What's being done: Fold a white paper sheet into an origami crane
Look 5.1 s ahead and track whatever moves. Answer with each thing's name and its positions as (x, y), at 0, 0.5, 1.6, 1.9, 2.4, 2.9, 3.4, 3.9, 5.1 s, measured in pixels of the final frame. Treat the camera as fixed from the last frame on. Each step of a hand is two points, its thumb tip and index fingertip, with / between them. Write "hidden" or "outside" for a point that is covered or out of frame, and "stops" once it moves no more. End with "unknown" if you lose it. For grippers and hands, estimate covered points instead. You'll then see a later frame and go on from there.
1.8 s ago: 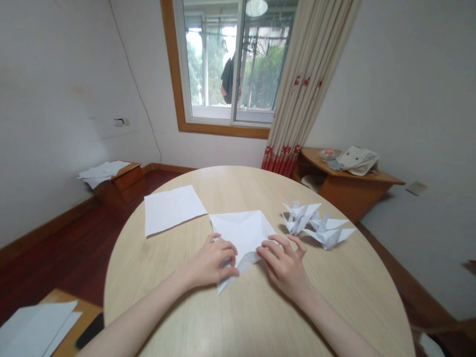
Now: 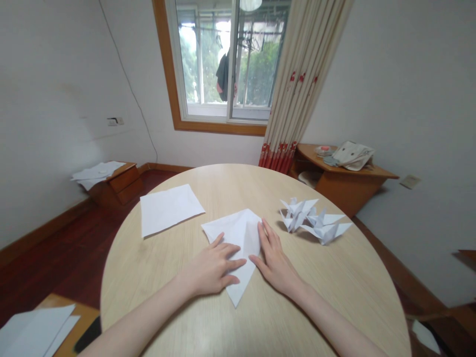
left hand: (241, 282)/(249, 264) (242, 283)/(247, 264) (242, 289)/(244, 265) (241, 285)/(244, 262) (241, 283)/(243, 263) (241, 278)/(242, 262) (240, 274)/(242, 262) stops
right hand: (254, 251)/(260, 222) (254, 250)/(259, 222) (253, 255)/(256, 224) (254, 251)/(255, 223) (257, 249)/(256, 223) (255, 251)/(259, 258) (253, 263)/(260, 271) (257, 277)/(262, 285) (255, 304)/(263, 304)

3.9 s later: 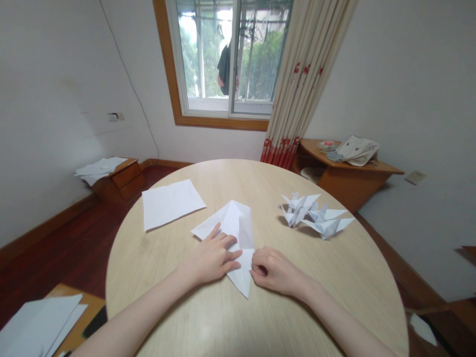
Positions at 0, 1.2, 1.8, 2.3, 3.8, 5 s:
white paper sheet with folds: (232, 238) (232, 238) (233, 238) (233, 238) (237, 232) (243, 232)
left hand: (240, 265)/(243, 256) (241, 265)/(243, 257) (240, 266)/(242, 256) (240, 267)/(237, 257) (248, 293)/(246, 256) (231, 235)/(230, 219)
right hand: (257, 270)/(262, 278) (255, 296)/(263, 296) (254, 275)/(264, 283) (252, 253)/(248, 256) (260, 240)/(259, 246) (251, 253)/(246, 254)

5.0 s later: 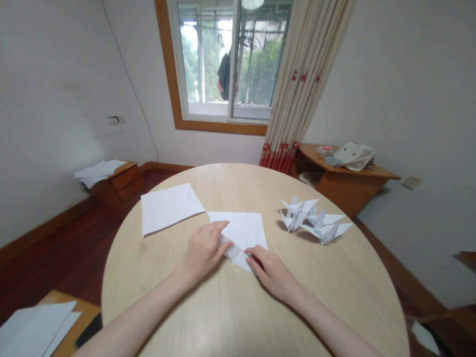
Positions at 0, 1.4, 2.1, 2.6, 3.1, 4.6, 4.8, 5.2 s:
left hand: (230, 240)/(229, 224) (232, 248)/(224, 215) (231, 248)/(224, 218) (231, 247)/(225, 219) (228, 250)/(222, 222) (229, 252)/(222, 218) stops
right hand: (249, 258)/(244, 259) (246, 273)/(237, 263) (243, 275)/(236, 255) (242, 270)/(235, 255) (243, 267)/(235, 256) (242, 287)/(245, 293) (247, 297)/(248, 304) (252, 311)/(253, 315)

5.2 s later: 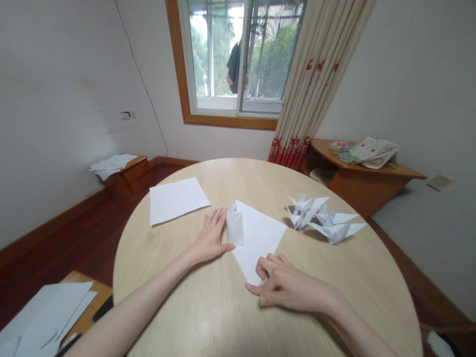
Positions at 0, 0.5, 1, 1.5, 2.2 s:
white paper sheet with folds: (254, 237) (255, 237) (252, 235) (243, 233) (244, 236)
left hand: (235, 247)/(228, 210) (236, 245)/(230, 206) (234, 236)/(237, 220) (216, 218)/(223, 234) (217, 226)/(215, 210)
right hand: (255, 304)/(256, 308) (247, 294)/(241, 277) (258, 251)/(250, 248) (261, 247)/(252, 240) (270, 237)/(265, 225)

